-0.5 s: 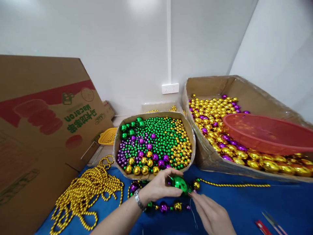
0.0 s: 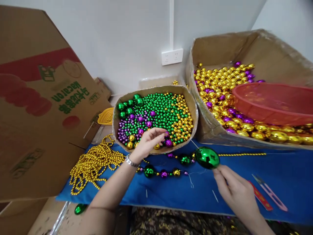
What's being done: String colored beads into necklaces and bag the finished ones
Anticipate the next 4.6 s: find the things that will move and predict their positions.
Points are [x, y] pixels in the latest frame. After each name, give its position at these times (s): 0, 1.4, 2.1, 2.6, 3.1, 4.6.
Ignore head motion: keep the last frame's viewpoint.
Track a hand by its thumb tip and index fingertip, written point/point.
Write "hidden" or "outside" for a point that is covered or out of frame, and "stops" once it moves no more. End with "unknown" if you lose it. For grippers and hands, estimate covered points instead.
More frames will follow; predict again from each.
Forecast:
large green bead: [207, 157] [206, 156] [198, 155] [194, 156] [195, 159] hidden
long beading needle: [197, 146] [200, 144] [189, 145] [187, 147] [188, 150] [184, 155]
small gold bead: hidden hidden [181, 131] [181, 134] [185, 142] [199, 183]
left hand: [165, 135]/[167, 131] [179, 136]/[179, 135] [179, 129]/[181, 128] [178, 131]/[178, 132] [188, 145]/[183, 137] [175, 140]/[173, 133]
right hand: [215, 170]/[213, 173] [213, 170]/[207, 169] [207, 170]/[200, 164] [206, 170]/[198, 165] [206, 174]/[199, 169] [197, 171]/[190, 165]

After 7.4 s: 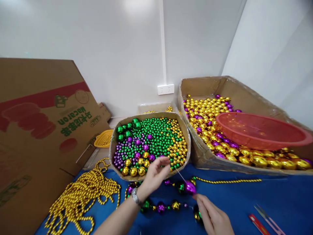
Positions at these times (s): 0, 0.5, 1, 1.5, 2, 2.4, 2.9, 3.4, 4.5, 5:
small green bead: hidden hidden hidden [175, 153] [173, 163] [187, 177] [182, 179] [180, 181] [179, 180] [181, 183]
medium gold bead: hidden hidden hidden hidden hidden hidden hidden [163, 166] [172, 171] [169, 171]
left hand: [170, 167]/[170, 160] [169, 164]/[170, 167] [177, 153]/[178, 154] [176, 155]/[174, 152] [173, 165]/[173, 162] [164, 157]/[165, 152] [158, 171]/[158, 162] [163, 165]/[166, 159] [172, 171]/[169, 164] [171, 172]/[168, 166]
right hand: [199, 203]/[193, 196] [203, 203]/[196, 196] [204, 201]/[197, 194] [205, 200]/[198, 193] [202, 201]/[194, 194] [204, 202]/[196, 194] [199, 203]/[191, 196] [197, 205]/[189, 197] [196, 203]/[189, 197] [197, 202]/[195, 198]

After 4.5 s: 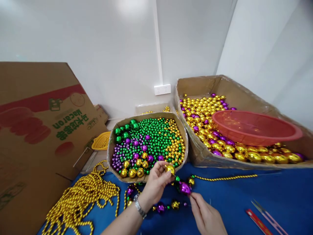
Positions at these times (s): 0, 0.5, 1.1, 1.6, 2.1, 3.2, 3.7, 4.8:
long beading needle: [179, 181] [177, 180] [180, 185] [187, 192] [188, 190] [183, 188] [204, 195] [221, 167]
multicolored bead necklace strand: [160, 208] [160, 208] [160, 208] [160, 208] [160, 208] [160, 208] [160, 208] [145, 205]
medium purple bead: [185, 189] [187, 191] [186, 193] [192, 198] [193, 198] [191, 197] [209, 201] [207, 196]
small green bead: [178, 179] [179, 183] [178, 184] [186, 190] [187, 189] [183, 188] [204, 195] hidden
medium gold bead: [170, 170] [168, 171] [170, 176] [180, 182] [180, 181] [175, 181] [200, 190] hidden
small purple bead: hidden hidden hidden hidden hidden [165, 170] [196, 183] hidden
left hand: [170, 171]/[167, 164] [169, 171]/[166, 166] [174, 178]/[170, 171] [179, 201]/[177, 176] [154, 170]/[156, 173] [165, 171]/[167, 166] [195, 178]/[195, 180] [202, 187]/[204, 186]
right hand: [194, 201]/[188, 196] [196, 200]/[193, 197] [192, 203]/[192, 199] [197, 200]/[196, 194] [198, 199]/[197, 194] [197, 201]/[197, 196] [214, 202]/[212, 198] [218, 182]/[210, 180]

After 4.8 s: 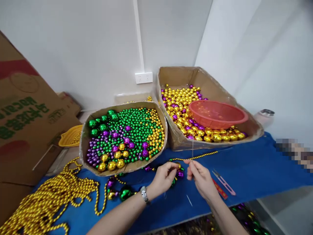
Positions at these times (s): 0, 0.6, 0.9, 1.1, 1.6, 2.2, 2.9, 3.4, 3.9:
long beading needle: [193, 149] [171, 154] [169, 154] [168, 154] [159, 162] [153, 168] hidden hidden hidden
left hand: [177, 168]/[179, 167] [179, 166]/[179, 168] [178, 164]/[177, 168] [178, 164]/[177, 167] [178, 179]/[184, 174] [182, 174]/[183, 174] [173, 168]/[171, 173] [173, 169]/[172, 174] [168, 167]/[173, 171]
right hand: [189, 162]/[184, 161] [178, 172]/[173, 170] [177, 176]/[174, 169] [178, 176]/[175, 168] [184, 173]/[178, 175] [187, 160]/[178, 159] [172, 163]/[171, 163] [170, 164]/[169, 165] [173, 167]/[171, 167]

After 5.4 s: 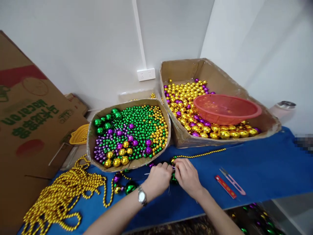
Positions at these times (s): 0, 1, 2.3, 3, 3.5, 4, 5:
large green bead: [173, 178] [169, 187] [111, 209] stops
long beading needle: [148, 174] [143, 171] [191, 157] [160, 177] [163, 168] [166, 160] hidden
medium purple bead: hidden [173, 176] hidden hidden [152, 180] stops
medium gold bead: hidden [177, 174] [164, 184] stops
left hand: [168, 172]/[170, 173] [172, 164]/[170, 167] [161, 197]/[163, 181] [152, 170]/[155, 174] [145, 169]/[146, 158] [112, 138]/[113, 136] [114, 139]/[115, 138]
right hand: [176, 165]/[174, 168] [179, 164]/[177, 161] [207, 170]/[202, 167] [179, 172]/[176, 160] unknown

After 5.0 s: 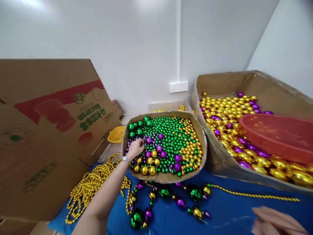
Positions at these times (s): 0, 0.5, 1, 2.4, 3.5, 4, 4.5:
long beading needle: hidden hidden [186, 183] hidden hidden hidden [204, 178]
large green bead: hidden hidden [161, 149] [189, 190] hidden hidden [216, 198]
left hand: [143, 145]/[144, 144] [143, 134]/[141, 128] [159, 146]/[160, 141] [199, 201]/[184, 179] [177, 151]/[179, 151] [185, 150]/[185, 151] [195, 161]/[195, 159]

